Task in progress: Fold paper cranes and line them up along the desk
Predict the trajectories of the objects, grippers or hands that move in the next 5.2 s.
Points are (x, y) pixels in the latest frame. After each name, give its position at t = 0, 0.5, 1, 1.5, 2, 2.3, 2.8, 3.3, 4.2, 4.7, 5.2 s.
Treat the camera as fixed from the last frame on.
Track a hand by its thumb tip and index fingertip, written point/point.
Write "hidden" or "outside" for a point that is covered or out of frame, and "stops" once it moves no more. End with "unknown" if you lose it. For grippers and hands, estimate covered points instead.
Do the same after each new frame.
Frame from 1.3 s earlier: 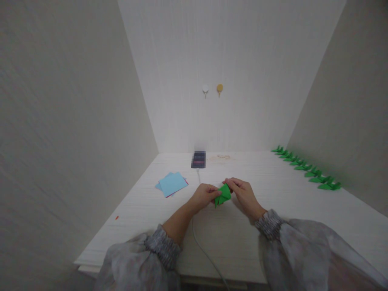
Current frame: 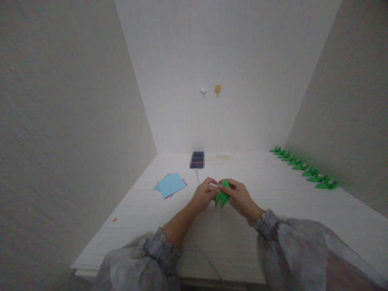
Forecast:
green origami paper: (222, 194) (222, 197) (219, 189) (218, 189) (218, 187) (217, 186) (212, 179) (211, 178) (220, 194) (222, 197) (220, 198)
left hand: (221, 190)/(216, 185) (222, 190)/(216, 184) (219, 188)/(217, 187) (219, 189)/(217, 187) (218, 186)/(216, 188) (219, 185)/(216, 187) (214, 173)/(214, 179) (215, 173)/(214, 178) (223, 192)/(222, 198) (226, 194)/(223, 200) (227, 194)/(225, 197)
right hand: (220, 186)/(219, 185) (220, 187)/(218, 186) (222, 188)/(218, 186) (223, 188)/(220, 190) (223, 185)/(224, 190) (223, 184)/(225, 189) (218, 186)/(214, 176) (217, 188)/(212, 181) (226, 184)/(222, 187) (229, 179)/(224, 180) (224, 183)/(218, 186)

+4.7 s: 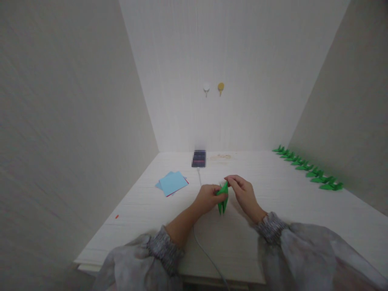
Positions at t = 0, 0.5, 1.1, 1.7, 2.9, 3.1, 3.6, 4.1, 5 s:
green origami paper: (223, 197) (221, 198) (221, 199) (222, 200) (220, 202) (220, 203) (220, 201) (219, 202) (215, 185)
left hand: (227, 195)/(224, 200) (229, 195)/(226, 197) (229, 200)/(226, 201) (228, 201)/(227, 203) (225, 207)/(225, 206) (225, 208)/(227, 207) (226, 206)/(226, 204) (226, 205)/(223, 206) (218, 182)/(216, 185)
right hand: (230, 179)/(225, 180) (225, 183)/(219, 186) (228, 179)/(224, 183) (225, 184)/(224, 189) (225, 187)/(224, 189) (225, 188)/(224, 191) (222, 186)/(223, 191) (222, 186)/(226, 194) (215, 189)/(217, 194)

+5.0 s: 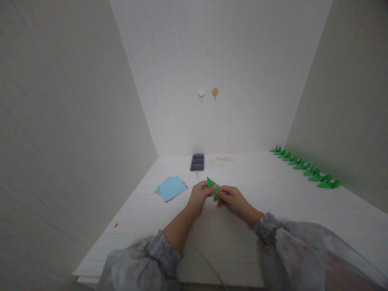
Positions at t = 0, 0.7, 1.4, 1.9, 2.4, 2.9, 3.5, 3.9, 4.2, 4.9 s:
left hand: (217, 185)/(216, 189) (211, 181)/(205, 177) (210, 181)/(209, 180) (209, 181)/(204, 178) (207, 178)/(204, 178) (208, 180)/(202, 177) (214, 184)/(210, 184) (212, 183)/(207, 185) (212, 183)/(205, 181) (218, 190)/(216, 189)
right hand: (215, 192)/(216, 197) (214, 195)/(217, 198) (225, 182)/(224, 182) (225, 183)/(224, 182) (225, 183)/(223, 182) (224, 182)/(223, 183) (223, 183)/(221, 182) (223, 183)/(221, 183) (222, 184)/(220, 184) (218, 191)/(222, 183)

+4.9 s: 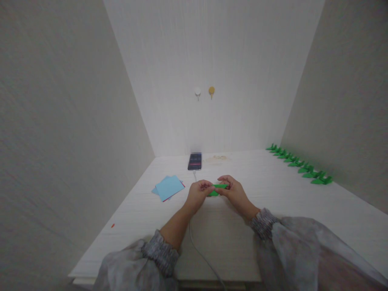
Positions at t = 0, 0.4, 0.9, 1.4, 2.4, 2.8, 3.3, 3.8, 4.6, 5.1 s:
green origami paper: (217, 190) (217, 191) (215, 190) (216, 191) (214, 183) (216, 183) (210, 190) stops
left hand: (216, 188)/(213, 187) (219, 192)/(213, 186) (217, 192)/(207, 184) (218, 196)/(208, 186) (216, 194)/(205, 183) (216, 197)/(208, 182) (212, 190)/(211, 186) (212, 194)/(213, 190) (214, 195)/(212, 190) (215, 193)/(211, 185)
right hand: (216, 189)/(219, 181) (220, 182)/(220, 181) (229, 174)/(226, 173) (216, 185)/(218, 189) (217, 189)/(220, 178) (220, 187)/(224, 176) (213, 194)/(212, 190) (213, 198)/(212, 194) (214, 196)/(212, 200) (214, 191)/(213, 194)

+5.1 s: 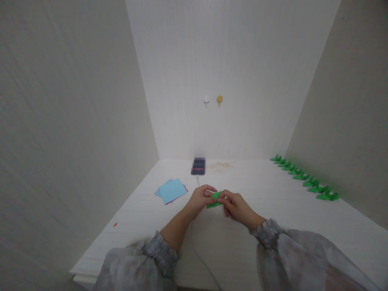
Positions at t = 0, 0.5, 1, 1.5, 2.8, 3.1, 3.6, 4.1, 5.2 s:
right hand: (219, 199)/(218, 202) (220, 194)/(222, 198) (220, 194)/(224, 198) (220, 195)/(222, 198) (219, 196)/(222, 199) (220, 196)/(222, 199) (220, 195)/(223, 197) (220, 196)/(223, 198) (223, 193)/(227, 189)

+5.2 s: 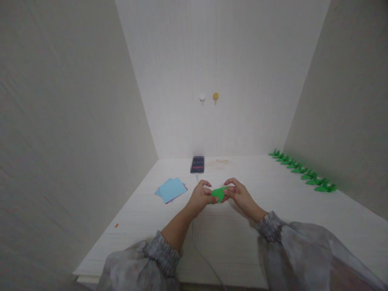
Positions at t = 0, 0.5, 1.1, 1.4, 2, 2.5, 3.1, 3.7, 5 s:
left hand: (220, 200)/(210, 186) (221, 201)/(211, 188) (219, 196)/(214, 188) (218, 197)/(212, 185) (216, 188)/(212, 182) (218, 189)/(218, 184) (219, 194)/(212, 185) (219, 194)/(211, 186) (221, 198)/(214, 187)
right hand: (223, 189)/(227, 185) (220, 196)/(223, 184) (220, 193)/(221, 189) (219, 194)/(222, 195) (216, 198)/(220, 200) (219, 196)/(218, 193) (219, 199)/(215, 200) (220, 197)/(218, 201) (220, 194)/(222, 198)

